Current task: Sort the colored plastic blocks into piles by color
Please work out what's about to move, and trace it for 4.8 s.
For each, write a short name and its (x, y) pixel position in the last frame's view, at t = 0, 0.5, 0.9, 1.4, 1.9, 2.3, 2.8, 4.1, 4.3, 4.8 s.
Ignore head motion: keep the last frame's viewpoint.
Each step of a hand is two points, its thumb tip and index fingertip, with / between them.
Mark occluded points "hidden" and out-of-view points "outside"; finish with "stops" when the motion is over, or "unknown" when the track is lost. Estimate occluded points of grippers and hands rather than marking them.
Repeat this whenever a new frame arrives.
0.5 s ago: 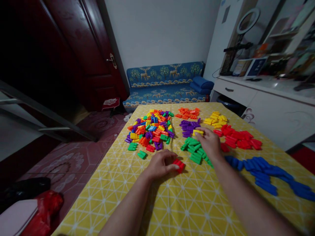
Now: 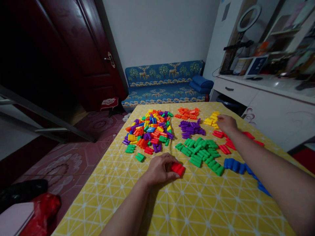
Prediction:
red plastic block: (178, 170) (179, 168) (177, 165) (206, 145) (224, 143) stops
small bunch of green blocks: (163, 140) (163, 140) (163, 140) (163, 140) (163, 140) (163, 140) (163, 140) (164, 149) (161, 147) (162, 146)
row of blue blocks: (235, 166) (235, 166) (235, 166) (235, 166) (235, 166) (238, 167) (249, 166) stops
left hand: (182, 178)/(179, 163) (180, 173)/(182, 164) (173, 169)/(175, 163) (178, 168)/(177, 165) (177, 166)/(176, 164) (177, 166)/(177, 164) (163, 151)/(165, 149) (166, 151)/(169, 146) (166, 146)/(165, 142) (165, 151)/(166, 145)
right hand: (216, 122)/(214, 118) (204, 120)/(204, 116) (178, 167)/(174, 158) (207, 147)/(206, 141) (224, 149)/(222, 148) (232, 164)/(227, 160) (181, 163)/(174, 162) (174, 155)/(173, 149) (175, 155)/(174, 146) (175, 156)/(172, 149)

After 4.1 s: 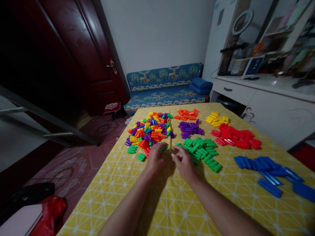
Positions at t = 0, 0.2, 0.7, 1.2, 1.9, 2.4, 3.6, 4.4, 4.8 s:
small bunch of green blocks: (164, 149) (161, 147) (162, 146) (167, 145) (168, 151) (169, 155) hidden hidden hidden
purple plastic block: hidden hidden hidden hidden hidden (171, 135) hidden (174, 128) (159, 157)
left hand: (165, 151)/(168, 146) (165, 146)/(164, 142) (164, 151)/(166, 145) (167, 147)/(167, 144) (161, 141)/(170, 139) (163, 142)/(174, 141) (177, 141)/(178, 134) (180, 128)/(178, 128) (162, 136)/(164, 132)
right hand: (173, 154)/(172, 148) (173, 154)/(173, 146) (174, 155)/(171, 148) (176, 153)/(175, 145) (189, 145)/(189, 139) (183, 149)/(177, 146) (188, 147)/(185, 142) (188, 147)/(184, 143) (185, 148)/(181, 144)

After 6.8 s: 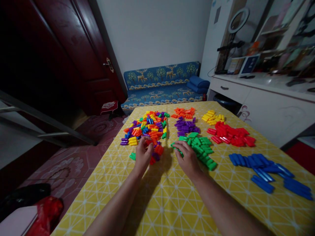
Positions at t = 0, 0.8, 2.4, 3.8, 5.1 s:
orange plastic block: (159, 150) (173, 150) hidden hidden hidden
left hand: (153, 144)/(151, 142) (173, 156)/(171, 148) (156, 149)/(159, 142) (154, 143)/(156, 141) (158, 146)/(161, 145)

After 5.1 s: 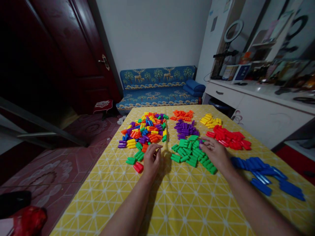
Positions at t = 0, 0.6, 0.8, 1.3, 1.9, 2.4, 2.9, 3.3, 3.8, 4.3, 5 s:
small bunch of orange blocks: hidden hidden (149, 149) (148, 152) (163, 151) (165, 153) (165, 152) (165, 151) (165, 147) (183, 114) hidden
left hand: (159, 150)/(163, 148) (153, 149)/(152, 142) (151, 150)/(148, 143) (152, 152)/(148, 149) (165, 155)/(161, 143) (160, 157)/(163, 146) (158, 143)/(157, 134) (155, 149)/(156, 141) (162, 149)/(159, 146) (159, 144)/(157, 147) (156, 143)/(155, 139)
right hand: (201, 144)/(201, 139) (168, 147)/(167, 138) (163, 160)/(159, 151) (163, 160)/(159, 151) (165, 154)/(165, 147) (165, 155)/(166, 153) (165, 154)/(167, 152) (165, 153)/(167, 151) (167, 149)/(167, 143) (178, 117)/(179, 112) (165, 140)/(161, 138)

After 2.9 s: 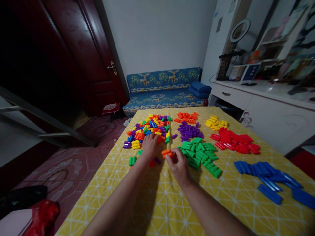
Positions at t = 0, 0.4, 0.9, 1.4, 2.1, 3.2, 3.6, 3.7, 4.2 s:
small bunch of orange blocks: (167, 153) (167, 152) (167, 148) (186, 116) hidden hidden hidden hidden hidden
small green block: (167, 140) (167, 140) (167, 140) (167, 140) (164, 141) (154, 142) (167, 147) (172, 145) hidden
left hand: (161, 144)/(160, 136) (158, 150)/(159, 143) (165, 151)/(161, 148) (161, 146)/(160, 149) (158, 145)/(158, 141) (154, 144)/(153, 141) (164, 150)/(166, 148) (163, 149)/(165, 148) (157, 144)/(160, 147)
right hand: (167, 155)/(168, 153) (167, 154)/(169, 153) (169, 150)/(169, 144) (181, 119)/(182, 114) (168, 142)/(164, 139) (157, 159)/(159, 166) (167, 148)/(167, 142) (174, 144)/(172, 140) (175, 151)/(168, 151)

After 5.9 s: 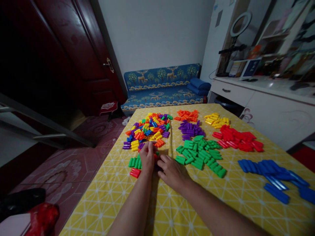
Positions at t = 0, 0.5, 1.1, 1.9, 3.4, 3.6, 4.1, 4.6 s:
purple plastic block: (159, 167) (163, 162) hidden hidden hidden hidden hidden hidden
orange ridged blocks: (159, 144) (159, 144) (159, 144) (164, 146) (172, 152) (173, 150) (176, 152) (175, 159)
left hand: (152, 142)/(156, 144) (153, 142)/(157, 144) (147, 142)/(152, 138) (167, 149)/(166, 144) (165, 152)/(167, 143) (164, 150)/(168, 145) (169, 149)/(171, 143) (166, 146)/(167, 140)
right hand: (159, 171)/(157, 168) (163, 161)/(161, 159) (166, 157)/(162, 149) (169, 158)/(166, 159) (170, 154)/(171, 150) (171, 153)/(172, 146) (176, 148)/(176, 145) (170, 149)/(171, 147)

